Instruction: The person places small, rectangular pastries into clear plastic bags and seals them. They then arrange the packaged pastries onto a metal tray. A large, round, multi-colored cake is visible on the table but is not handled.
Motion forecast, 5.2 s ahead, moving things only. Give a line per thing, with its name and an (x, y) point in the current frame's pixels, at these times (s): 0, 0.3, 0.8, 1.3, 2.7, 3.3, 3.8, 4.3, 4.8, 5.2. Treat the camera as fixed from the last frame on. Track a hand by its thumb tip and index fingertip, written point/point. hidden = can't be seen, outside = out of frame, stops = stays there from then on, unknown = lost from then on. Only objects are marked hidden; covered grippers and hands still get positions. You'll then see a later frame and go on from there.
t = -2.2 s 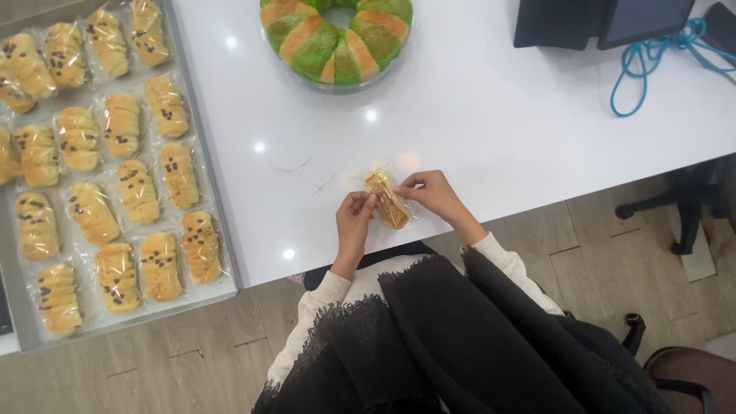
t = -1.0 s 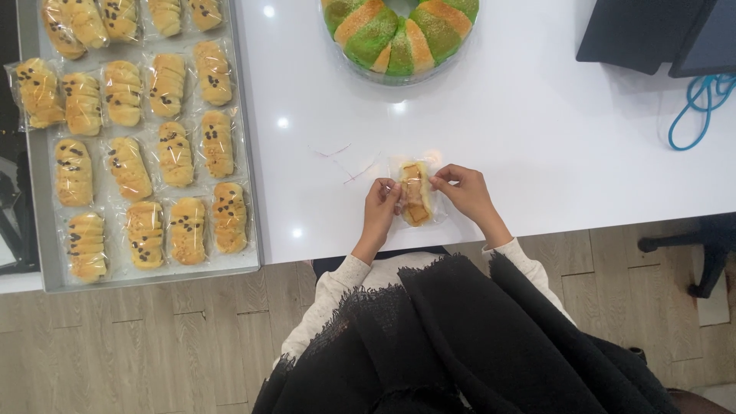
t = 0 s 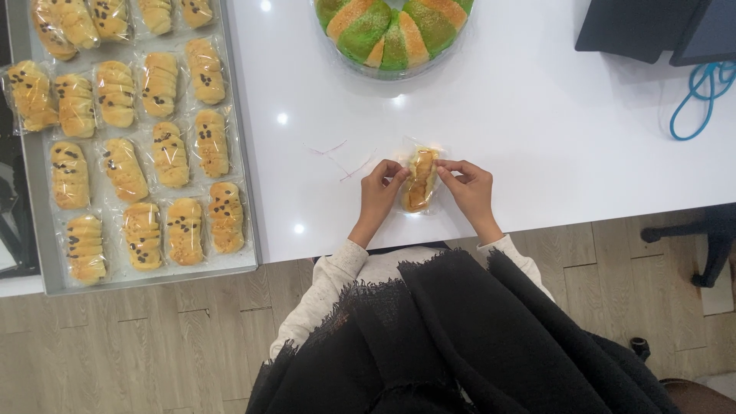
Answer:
bagged chocolate chip pastry: (420, 181) (424, 176) (422, 179) (422, 177) (284, 191) outside (29, 123) (84, 189) (86, 183) (86, 183)
left hand: (408, 169)/(403, 172) (422, 168)/(417, 168) (415, 165)/(408, 168) (411, 163)/(403, 166) (247, 196)/(275, 171) (1, 81)/outside (18, 136)/(27, 121) (85, 196)/(78, 171) (20, 181)/(21, 170) outside
right hand: (438, 168)/(440, 169) (443, 168)/(445, 169) (442, 166)/(444, 166) (439, 164)/(441, 163) (294, 192)/(286, 186) (312, 144)/(329, 124) (227, 155)/(222, 147) (149, 175)/(142, 151) (138, 186)/(134, 167) (159, 188)/(159, 177)

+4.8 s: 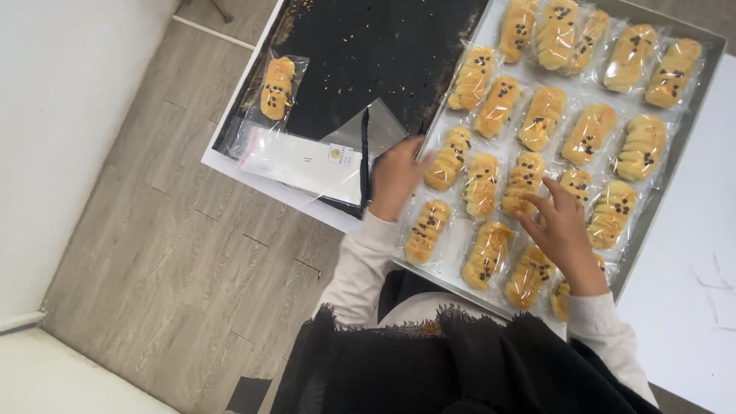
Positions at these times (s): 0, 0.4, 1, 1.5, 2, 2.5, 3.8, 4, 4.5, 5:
bagged chocolate chip pastry: (277, 87) (276, 91) (345, 114) outside outside outside outside hidden hidden hidden
left hand: (433, 155)/(427, 142) (273, 130)/(266, 123) (329, 100)/(339, 80) outside outside outside outside outside outside outside
right hand: (519, 215)/(525, 197) (569, 242)/(570, 230) (575, 232)/(615, 177) outside outside outside outside outside outside outside

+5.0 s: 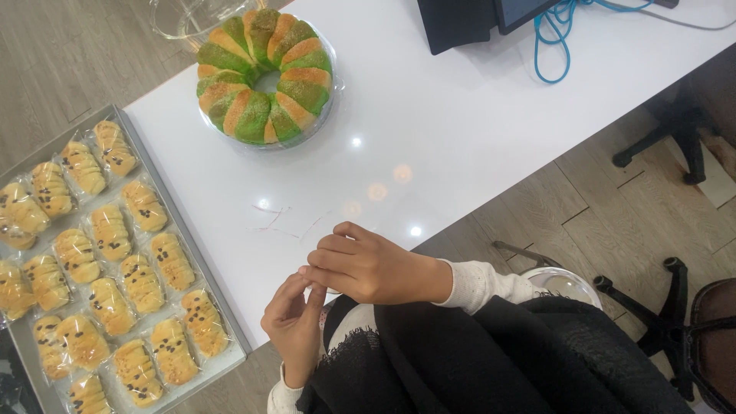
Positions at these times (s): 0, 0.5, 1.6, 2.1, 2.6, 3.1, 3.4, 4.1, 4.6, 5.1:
bagged chocolate chip pastry: hidden hidden hidden (346, 261) (328, 273) (337, 266) (342, 262) (336, 229) (347, 234) (337, 226)
left hand: (321, 284)/(315, 275) (324, 282)/(328, 276) (331, 273)/(325, 258) (326, 275)/(321, 267) (302, 279)/(296, 270) (317, 267)/(310, 258) (311, 276)/(260, 252) (309, 227)/(308, 227) (340, 258)/(342, 258) (336, 252)/(340, 253)
right hand: (316, 264)/(307, 267) (319, 269)/(312, 274) (314, 244)/(323, 258) (366, 166)/(353, 183) (363, 236)/(366, 228) (332, 262)/(319, 251) (347, 254)/(332, 250) (351, 206)/(344, 208) (372, 241)/(367, 243) (364, 242)/(361, 242)

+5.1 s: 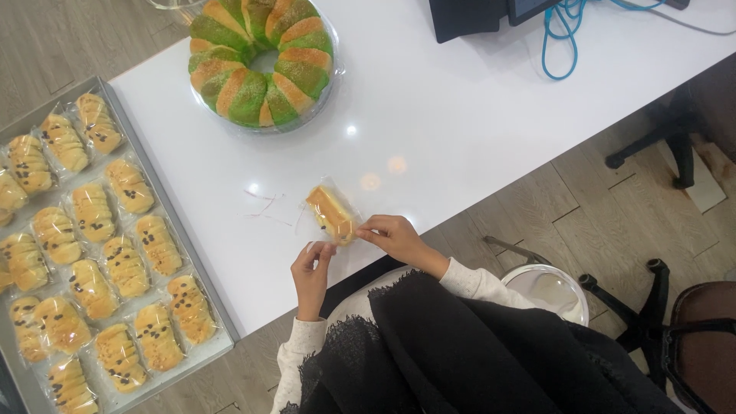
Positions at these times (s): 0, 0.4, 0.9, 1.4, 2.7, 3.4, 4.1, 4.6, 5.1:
bagged chocolate chip pastry: (331, 215) (335, 222) (334, 223) (332, 221) (339, 219) (329, 225) (185, 333) (66, 339) outside
left hand: (329, 241)/(333, 243) (324, 240)/(333, 245) (327, 239)/(334, 246) (321, 236)/(331, 243) (327, 221)/(319, 227) (331, 246)/(315, 239) (175, 340)/(195, 326) (52, 357)/(62, 328) outside
right hand: (358, 233)/(355, 233) (355, 225)/(354, 230) (355, 220)/(355, 228) (351, 218)/(356, 226) (351, 207)/(364, 226) (371, 192)/(370, 215) (197, 314)/(209, 301) (104, 344)/(132, 325) (209, 233)/(231, 210)

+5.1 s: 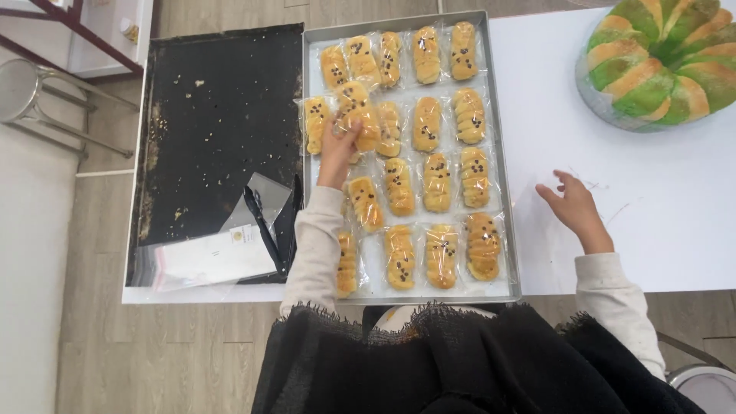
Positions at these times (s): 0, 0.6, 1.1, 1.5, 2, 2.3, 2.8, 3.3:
bagged chocolate chip pastry: (359, 115) (390, 121) (447, 156) (460, 166) (451, 184) (420, 137) (405, 82) (410, 67)
left hand: (361, 115)/(339, 106) (375, 132)/(390, 114) (431, 188)/(422, 148) (447, 198)/(430, 150) (453, 204)/(427, 171) (429, 153)/(401, 133) (409, 94)/(392, 73) (234, 202)/(221, 195)
right hand: (539, 187)/(557, 176) (534, 180)/(533, 172) (478, 187)/(484, 172) (498, 188)/(497, 182) (458, 224)/(476, 191) (453, 212)/(460, 184) (524, 224)/(526, 211) (554, 213)/(553, 200)

